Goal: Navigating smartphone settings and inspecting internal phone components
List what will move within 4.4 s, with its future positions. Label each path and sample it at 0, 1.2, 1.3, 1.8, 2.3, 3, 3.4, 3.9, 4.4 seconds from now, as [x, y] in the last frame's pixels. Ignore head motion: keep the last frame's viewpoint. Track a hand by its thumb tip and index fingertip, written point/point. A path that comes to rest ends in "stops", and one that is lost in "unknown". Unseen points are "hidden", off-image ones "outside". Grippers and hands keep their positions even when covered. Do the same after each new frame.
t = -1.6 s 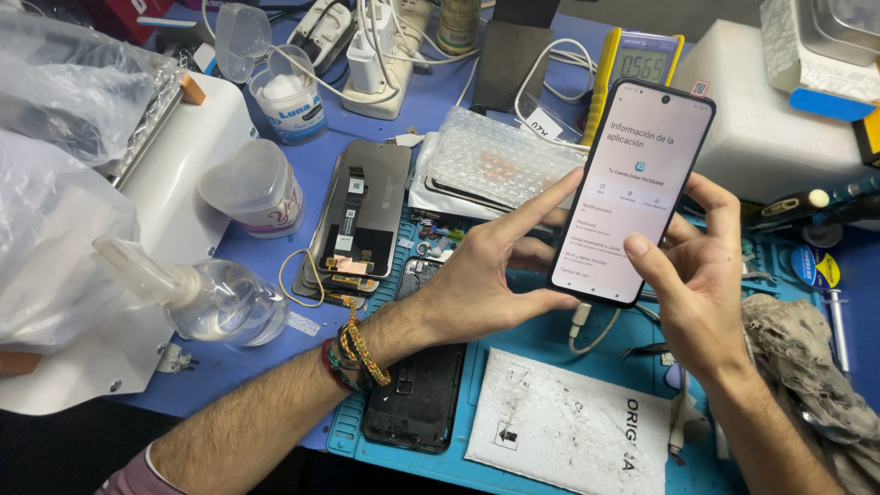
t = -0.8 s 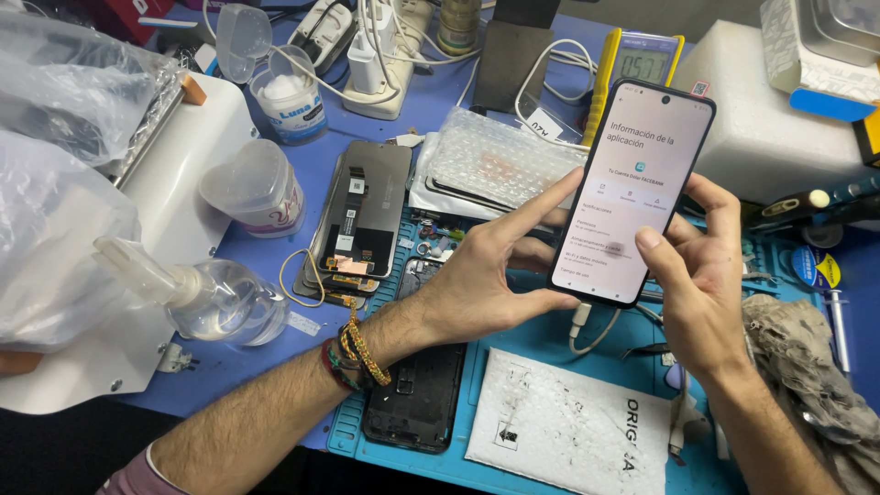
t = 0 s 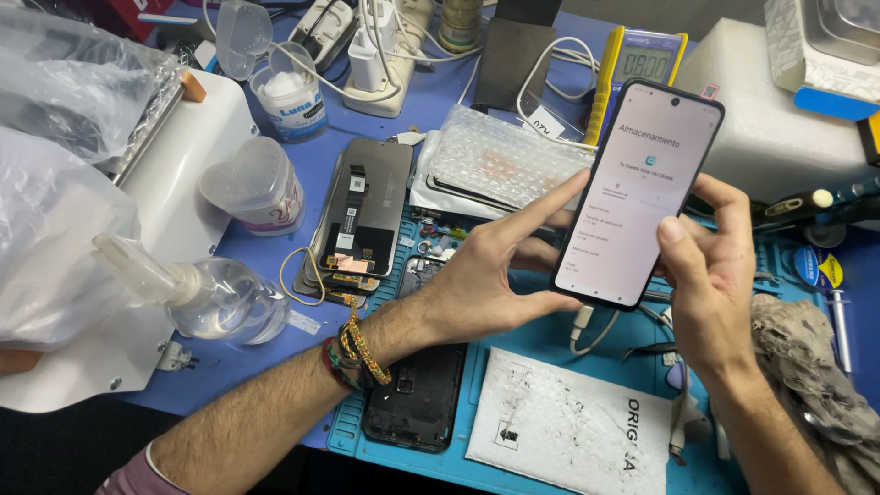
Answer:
right hand: [668, 226]/[681, 185] [612, 255]/[673, 172] [609, 259]/[673, 174] [656, 233]/[682, 187] [612, 260]/[671, 179] [637, 237]/[681, 190] [651, 238]/[679, 182] [667, 226]/[689, 196] [676, 216]/[694, 203]

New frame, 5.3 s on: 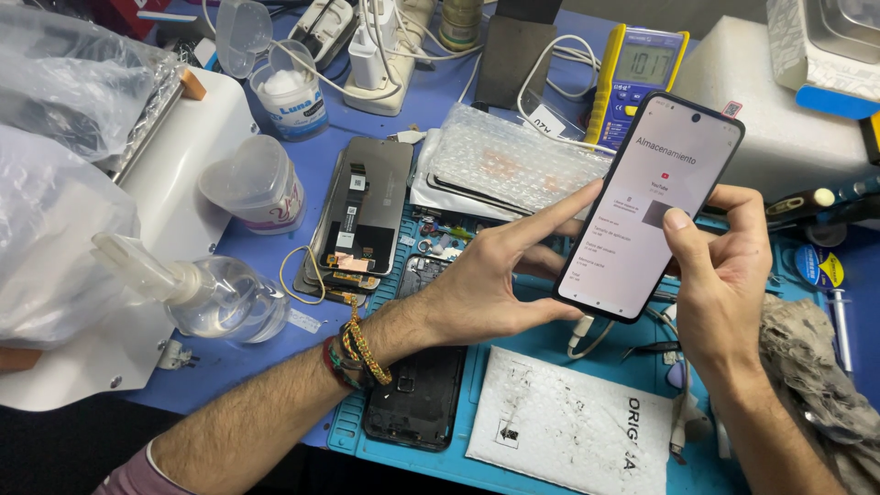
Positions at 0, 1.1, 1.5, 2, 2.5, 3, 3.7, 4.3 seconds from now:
black smartphone with lit screen: [649, 206] [647, 206] [647, 206] [622, 180] [626, 179] [627, 180] [639, 188] [631, 183]
left hand: [578, 320]/[593, 185] [579, 320]/[591, 185] [579, 321]/[592, 185] [574, 291]/[570, 165] [581, 291]/[571, 160] [577, 300]/[571, 162] [575, 303]/[580, 170] [576, 299]/[575, 164]
right hand: [676, 215]/[696, 202] [677, 218]/[695, 202] [675, 217]/[694, 201] [577, 280]/[646, 169] [581, 282]/[653, 169] [602, 265]/[658, 174] [643, 232]/[676, 192] [624, 246]/[664, 182]

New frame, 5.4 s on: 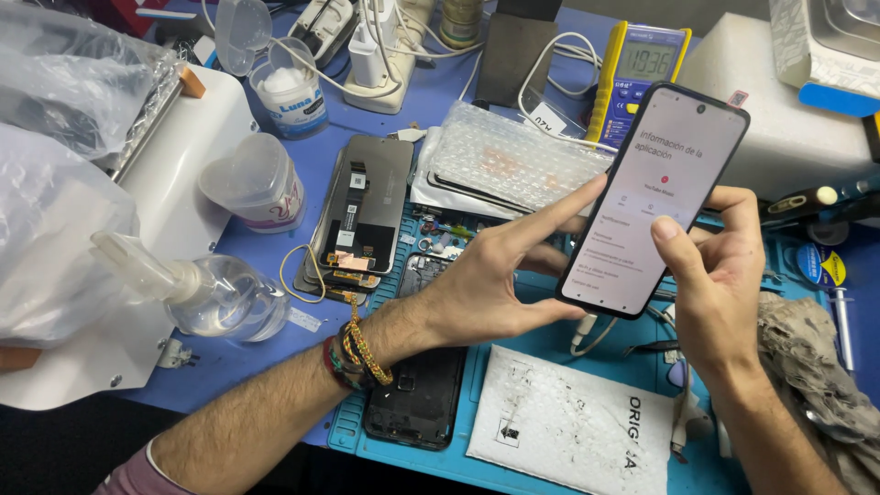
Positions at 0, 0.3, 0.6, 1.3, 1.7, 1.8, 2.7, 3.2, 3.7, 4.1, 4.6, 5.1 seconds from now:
black smartphone with lit screen: [653, 201] [651, 202] [649, 201] [643, 193] [652, 205] [651, 204] [640, 184] [654, 207] [642, 194] [640, 193] [633, 182] [636, 185]
left hand: [584, 316]/[595, 180] [584, 317]/[595, 181] [584, 317]/[593, 180] [579, 308]/[586, 171] [582, 321]/[597, 182] [581, 321]/[596, 183] [579, 304]/[581, 165] [583, 319]/[598, 192] [581, 310]/[587, 173] [577, 307]/[584, 168] [582, 297]/[574, 155] [590, 294]/[578, 160]
right hand: [663, 221]/[689, 208] [684, 219]/[688, 206] [665, 224]/[689, 205] [664, 227]/[676, 192] [697, 211]/[688, 217] [697, 212]/[690, 216] [630, 240]/[670, 188] [685, 213]/[682, 204] [675, 219]/[669, 188] [679, 220]/[669, 179] [602, 274]/[679, 154] [594, 285]/[686, 151]

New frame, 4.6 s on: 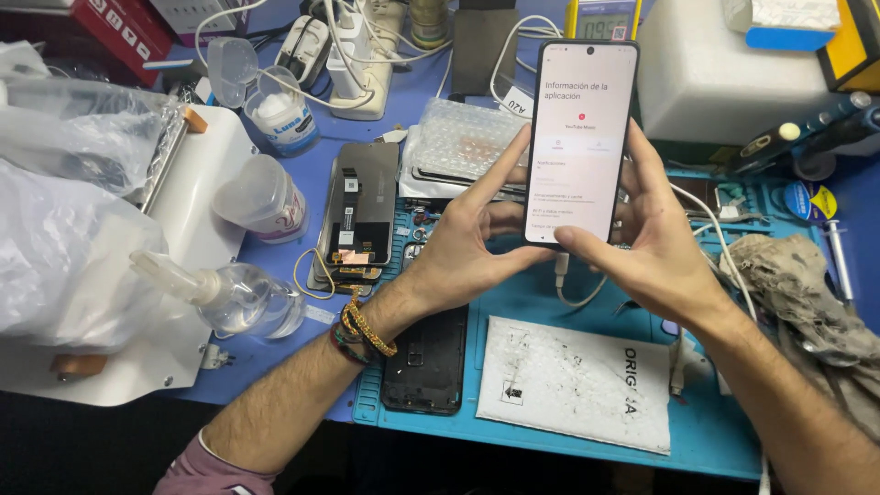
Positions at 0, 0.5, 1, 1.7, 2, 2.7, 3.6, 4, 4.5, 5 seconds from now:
black smartphone with lit screen: [582, 146] [584, 148] [582, 149] [581, 151] [615, 170] [628, 183] [618, 174] [604, 159] [585, 140] [584, 141]
left hand: [553, 258]/[526, 130] [559, 254]/[531, 134] [557, 255]/[530, 134] [553, 263]/[528, 134] [568, 285]/[556, 154] [571, 289]/[568, 168] [567, 283]/[558, 157] [562, 272]/[543, 144] [558, 255]/[530, 130] [556, 254]/[531, 131]
right hand: [565, 233]/[621, 114] [556, 244]/[625, 111] [557, 241]/[619, 112] [568, 218]/[620, 124] [650, 163]/[665, 152] [756, 131]/[677, 169] [687, 138]/[666, 160] [624, 175]/[641, 121] [610, 187]/[626, 117] [607, 189]/[624, 122]

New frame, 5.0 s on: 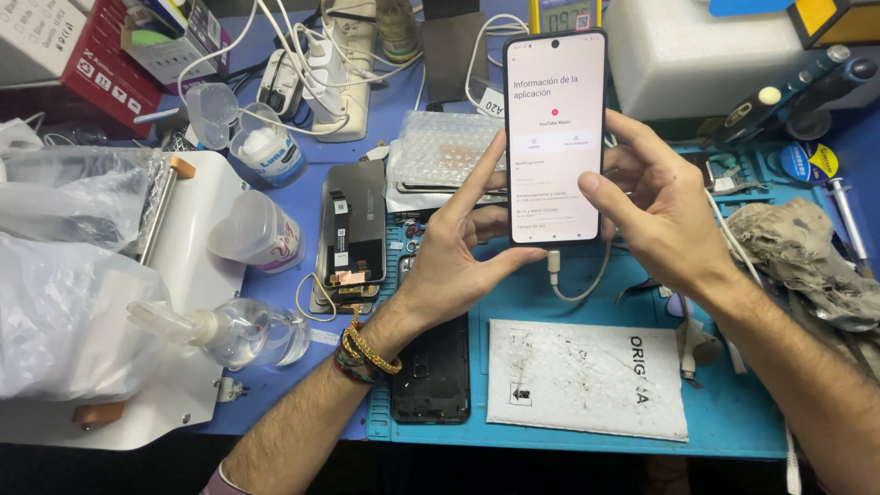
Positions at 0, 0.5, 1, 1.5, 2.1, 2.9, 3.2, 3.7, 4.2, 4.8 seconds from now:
black smartphone with lit screen: [555, 138] [556, 141] [561, 148] [560, 155] [559, 156] [560, 154] [561, 152] [560, 152] [559, 153] [555, 158]
left hand: [543, 253]/[500, 135] [546, 255]/[496, 134] [547, 267]/[504, 139] stops
right hand: [585, 182]/[595, 112] [581, 184]/[593, 114] [574, 192]/[595, 136] [557, 219]/[591, 143] [557, 222]/[590, 143] [557, 219]/[589, 144] [563, 215]/[598, 139] [567, 208]/[597, 139] [567, 202]/[593, 140] [561, 213]/[589, 143]

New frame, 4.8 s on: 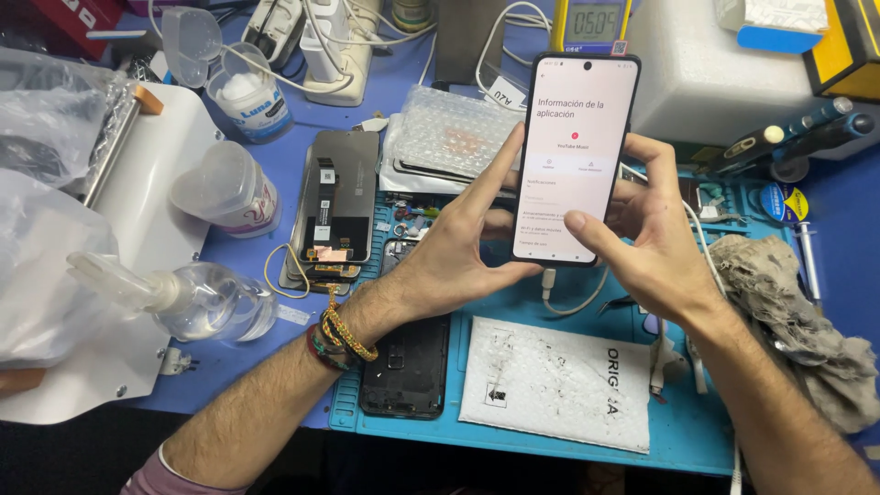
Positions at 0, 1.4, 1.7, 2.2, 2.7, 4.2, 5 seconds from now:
black smartphone with lit screen: [573, 159] [563, 152] [561, 152] [567, 149] [565, 148] [554, 160] [551, 203]
left hand: [546, 269]/[519, 128] [540, 264]/[506, 124] [540, 264]/[506, 124] [540, 263]/[510, 125] [539, 261]/[509, 121] [550, 274]/[481, 118] [543, 288]/[485, 168]
right hand: [569, 217]/[606, 150] [541, 253]/[597, 127] [539, 254]/[595, 128] [566, 220]/[600, 143] [558, 228]/[597, 138] [544, 246]/[601, 128] [571, 292]/[615, 153]

